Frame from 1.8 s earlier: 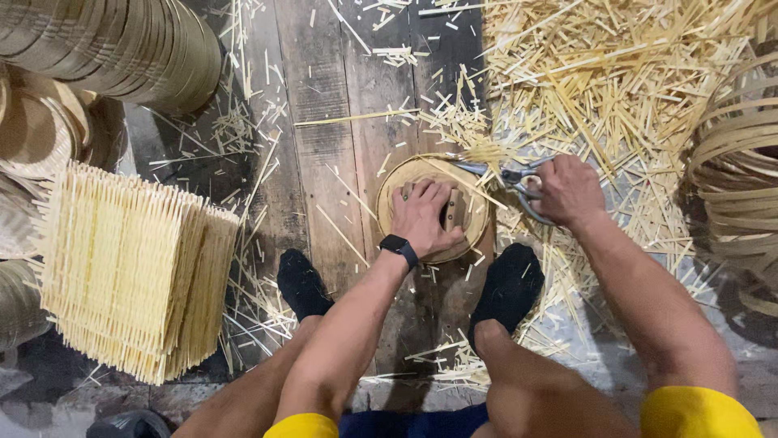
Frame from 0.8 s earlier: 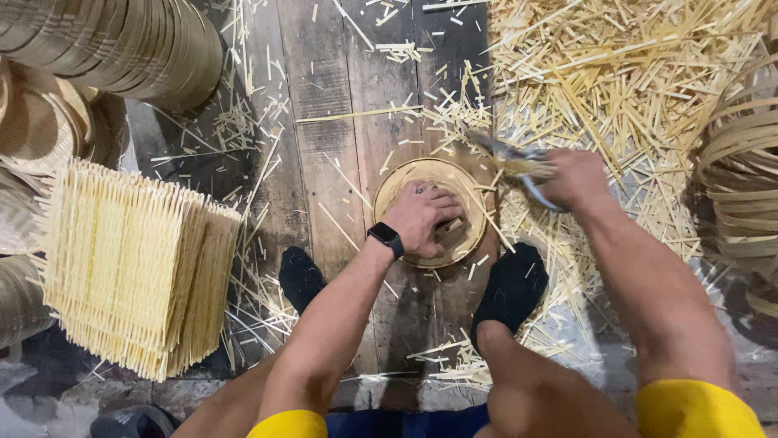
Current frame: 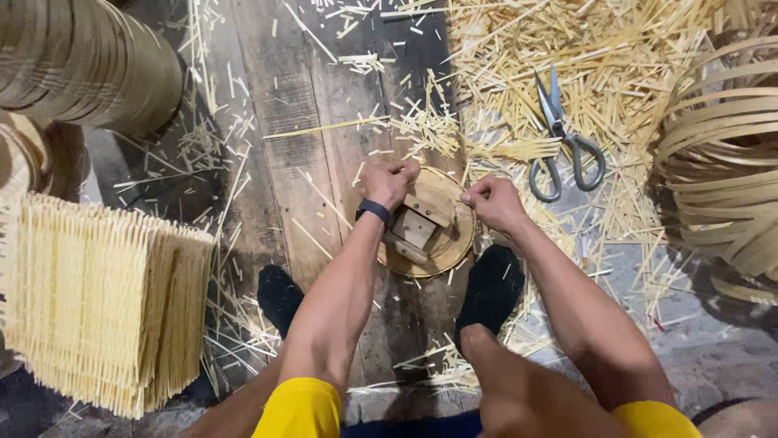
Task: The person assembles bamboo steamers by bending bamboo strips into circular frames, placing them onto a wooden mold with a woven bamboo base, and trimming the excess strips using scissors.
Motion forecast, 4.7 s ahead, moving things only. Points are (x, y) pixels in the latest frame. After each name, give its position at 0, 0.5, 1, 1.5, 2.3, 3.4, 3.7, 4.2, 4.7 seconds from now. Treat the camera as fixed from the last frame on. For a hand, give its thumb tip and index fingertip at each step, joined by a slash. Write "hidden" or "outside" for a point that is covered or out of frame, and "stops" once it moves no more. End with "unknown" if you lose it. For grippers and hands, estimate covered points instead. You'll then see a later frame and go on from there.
large grey metal scissors: (560, 134) (560, 134) (560, 134) (560, 134) (560, 134) (564, 137) (564, 145) (550, 199) (497, 182)
round wooden mold with handle: (422, 221) (421, 220) (427, 218) (426, 201) (462, 212) (409, 228) (414, 222) (415, 216) (423, 220)
round woven bamboo tray: (421, 221) (421, 220) (428, 219) (426, 202) (442, 199) (404, 224) (414, 219) (415, 215) (421, 219)
left hand: (415, 168)/(406, 165) (371, 194)/(366, 197) (377, 213)/(374, 213) (407, 242)/(410, 242) (424, 229)/(407, 202) (388, 179)/(395, 166) (394, 165)/(403, 155) (447, 238)/(415, 181) (444, 252)/(435, 187)
right hand: (464, 198)/(470, 198) (471, 224)/(477, 221) (479, 222)/(482, 223) (464, 233)/(464, 237) (454, 229)/(493, 184) (540, 189)/(567, 177) (558, 190)/(583, 171) (538, 205)/(559, 204) (522, 190)/(536, 184)

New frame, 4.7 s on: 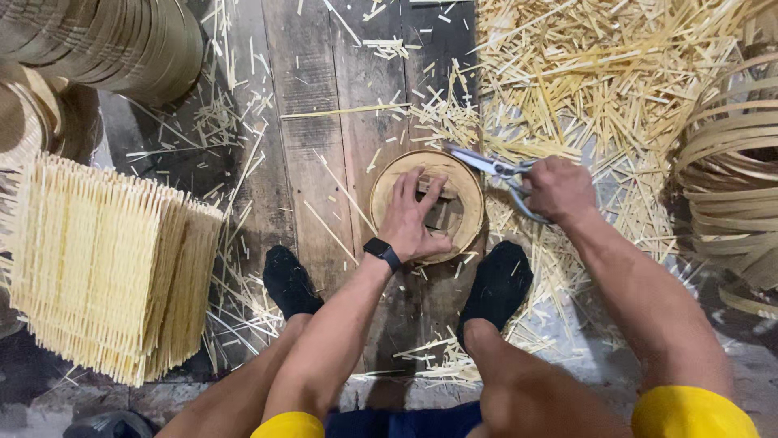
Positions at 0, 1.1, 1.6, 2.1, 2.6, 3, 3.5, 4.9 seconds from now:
large grey metal scissors: (504, 174) (568, 140) stops
round wooden mold with handle: (428, 207) (447, 221) (503, 218) (436, 200) (409, 183) stops
round woven bamboo tray: (427, 206) (434, 208) (375, 157) hidden hidden hidden hidden hidden
square woven bamboo mat: (91, 255) (91, 255) (91, 255) (91, 255) (91, 255) (82, 244) (97, 223) outside
left hand: (446, 241)/(443, 174) (390, 188)/(402, 192) (330, 172)/(329, 172) (411, 202)/(412, 200) (201, 214)/(138, 191) (113, 231)/(103, 220) (181, 240)/(124, 214) outside
right hand: (527, 185)/(541, 180) (448, 228)/(474, 199) (527, 220)/(528, 202) (499, 198)/(469, 187) (458, 201)/(452, 207) (466, 205)/(460, 214) (481, 206)/(472, 212) (492, 205)/(485, 210)

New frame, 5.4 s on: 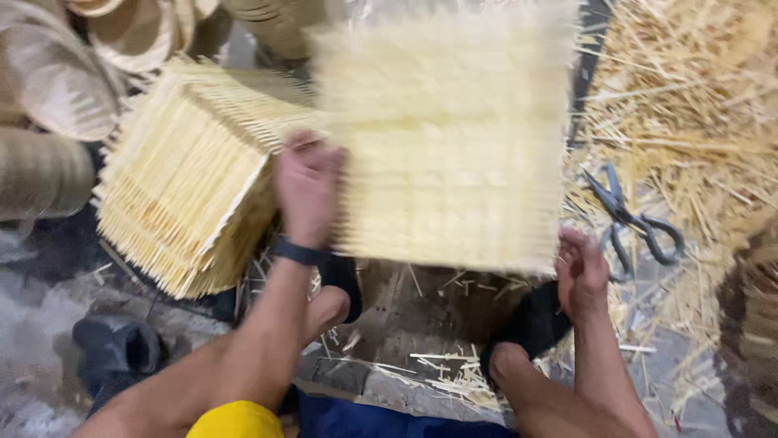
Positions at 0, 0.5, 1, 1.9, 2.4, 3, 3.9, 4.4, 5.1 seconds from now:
square woven bamboo mat: (444, 140) (488, 210) (486, 209) (495, 199) (505, 198) stops
thin bamboo strip hoop: hidden hidden hidden hidden hidden outside (584, 250) (537, 284) (538, 183)
left hand: (337, 149)/(320, 147) (431, 205)/(420, 184) (448, 220)/(452, 174) (469, 265)/(504, 223) (474, 261)/(517, 215) (482, 260)/(519, 213) (518, 142)/(532, 160) (548, 139)/(503, 203) (440, 92)/(461, 114)
right hand: (585, 236)/(557, 237) (538, 238)/(543, 239) (534, 239)/(541, 245) (564, 245)/(573, 243) outside outside (646, 170)/(660, 158) (524, 218)/(542, 215) (718, 144)/(635, 151)

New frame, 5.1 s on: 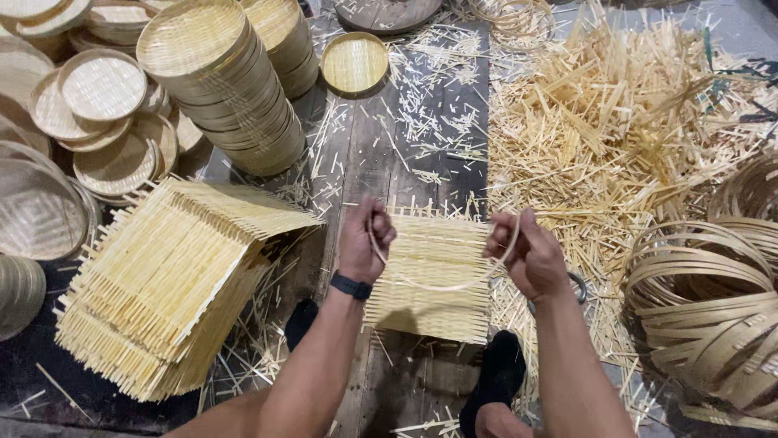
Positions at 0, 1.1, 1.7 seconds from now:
left hand: (361, 196)/(379, 209) (393, 204)/(400, 225) (378, 244)/(382, 242)
right hand: (534, 207)/(495, 218) (512, 227)/(492, 248) (486, 252)/(490, 247)

